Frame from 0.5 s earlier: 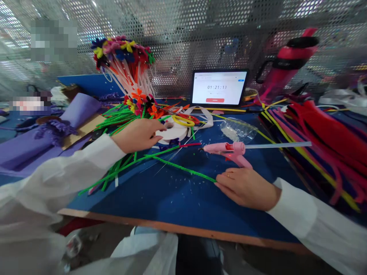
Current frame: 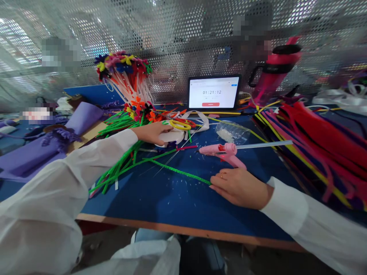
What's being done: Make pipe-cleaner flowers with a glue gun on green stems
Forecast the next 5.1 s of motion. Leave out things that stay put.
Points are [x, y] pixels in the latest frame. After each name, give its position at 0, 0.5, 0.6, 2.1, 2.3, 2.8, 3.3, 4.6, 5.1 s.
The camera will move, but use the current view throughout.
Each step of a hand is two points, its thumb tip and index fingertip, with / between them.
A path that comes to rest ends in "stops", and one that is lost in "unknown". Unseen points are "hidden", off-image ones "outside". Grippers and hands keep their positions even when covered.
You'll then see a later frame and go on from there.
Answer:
white ribbon spool: [171, 136] [170, 134] [170, 133] outside [154, 83] [156, 109] [151, 90] hidden hidden
left hand: [166, 144]/[174, 130] [164, 139]/[171, 130] [163, 137]/[170, 129] [82, 1]/outside [122, 53]/[147, 57] [143, 111]/[155, 103] [144, 126]/[153, 107] [124, 31]/[135, 18] unknown
right hand: [212, 186]/[218, 188] [212, 186]/[217, 187] [212, 186]/[218, 188] [217, 194]/[219, 182] [226, 159]/[224, 119] [160, 107]/[166, 93] [156, 82]/[154, 72] unknown

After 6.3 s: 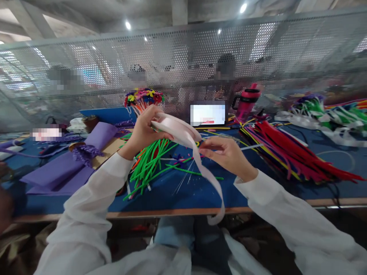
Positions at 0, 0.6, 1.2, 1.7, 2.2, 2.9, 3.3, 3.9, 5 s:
white ribbon spool: [177, 128] [174, 139] [179, 132] [180, 145] [187, 162] [181, 138] [182, 153] [175, 135] [178, 158]
left hand: [173, 140]/[166, 118] [170, 149]/[161, 128] [166, 133]/[170, 128] [173, 156]/[171, 136] [177, 169]/[187, 154] [172, 149]/[170, 133] [158, 144]/[174, 142] [158, 143]/[171, 129] [159, 160]/[168, 154]
right hand: [204, 150]/[200, 149] [200, 151]/[202, 156] [191, 151]/[192, 156] [196, 145]/[194, 152] [191, 160]/[187, 156] [190, 155]/[199, 165] [197, 149]/[206, 154] [179, 161]/[186, 166] [172, 177]/[178, 154]

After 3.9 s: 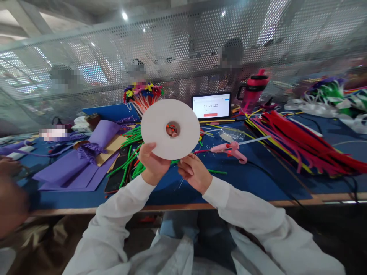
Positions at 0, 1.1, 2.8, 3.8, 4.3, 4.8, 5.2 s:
white ribbon spool: [171, 129] [173, 155] [172, 114] [174, 108] stops
left hand: [155, 139]/[169, 123] [158, 156]/[169, 149] [178, 120]/[173, 114] [186, 113]/[175, 100] [184, 108]/[178, 104] [179, 147]/[172, 150] [178, 165]/[182, 157]
right hand: [178, 156]/[187, 161] [173, 172]/[179, 149] [205, 177]/[204, 154] unknown

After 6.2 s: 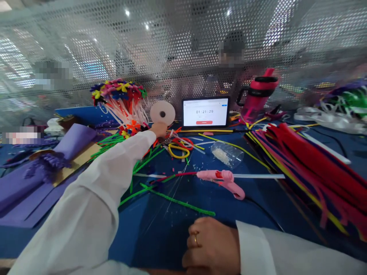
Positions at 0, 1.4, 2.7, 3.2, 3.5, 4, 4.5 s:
left hand: [167, 133]/[166, 129] [143, 89]/[141, 84] unknown
right hand: outside/[184, 266] [188, 270]/[185, 265] [186, 259]/[189, 262] [185, 263]/[187, 266] [187, 263]/[185, 266] [187, 262]/[184, 266] [188, 250]/[189, 245]

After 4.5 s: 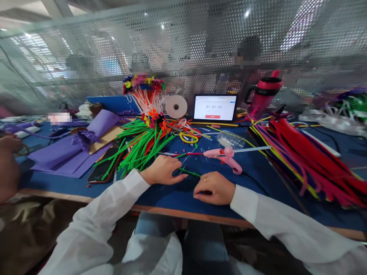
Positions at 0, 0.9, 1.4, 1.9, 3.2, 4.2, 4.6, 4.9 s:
green pipe-cleaner stem: [192, 173] [192, 173] [192, 173] [191, 173] [191, 167] [188, 176] [183, 172] [184, 177]
left hand: [185, 176]/[175, 171] [183, 179]/[176, 175] [179, 179]/[180, 174] [179, 176]/[177, 173] [167, 162]/[169, 157] [185, 180]/[190, 168] [182, 176]/[188, 172] [181, 180]/[189, 178]
right hand: [195, 197]/[195, 197] [197, 200]/[199, 204] [198, 189]/[198, 186] [211, 170]/[212, 171] [226, 171]/[226, 170] [215, 179]/[215, 179] [203, 177]/[206, 167] [201, 178]/[202, 181]

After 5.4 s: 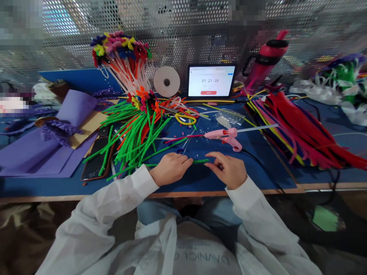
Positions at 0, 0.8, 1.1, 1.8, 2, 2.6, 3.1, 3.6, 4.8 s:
green pipe-cleaner stem: [189, 162] [179, 147] [185, 153] [180, 162] [180, 162] [180, 162] [180, 162] [180, 162] [192, 159]
pink glue gun: [225, 135] [225, 133] [230, 133] [240, 132] [243, 132] [232, 136] [232, 135] hidden [225, 144]
short magenta pipe cleaner: [192, 137] [192, 137] [192, 137] [201, 133] [191, 125] [187, 128] stops
dark blue pipe-cleaner flower: [181, 151] [181, 151] [181, 151] [181, 151] [181, 151] [181, 151] [181, 142] [190, 146] [184, 147]
left hand: [187, 164]/[192, 162] [178, 149]/[179, 149] [186, 157]/[187, 154] [196, 135]/[194, 135] [189, 127]/[187, 128] [166, 132]/[166, 131] [178, 143]/[180, 143] [189, 149]/[187, 147] [191, 160]/[191, 161]
right hand: [208, 162]/[209, 158] [220, 141]/[217, 138] unknown

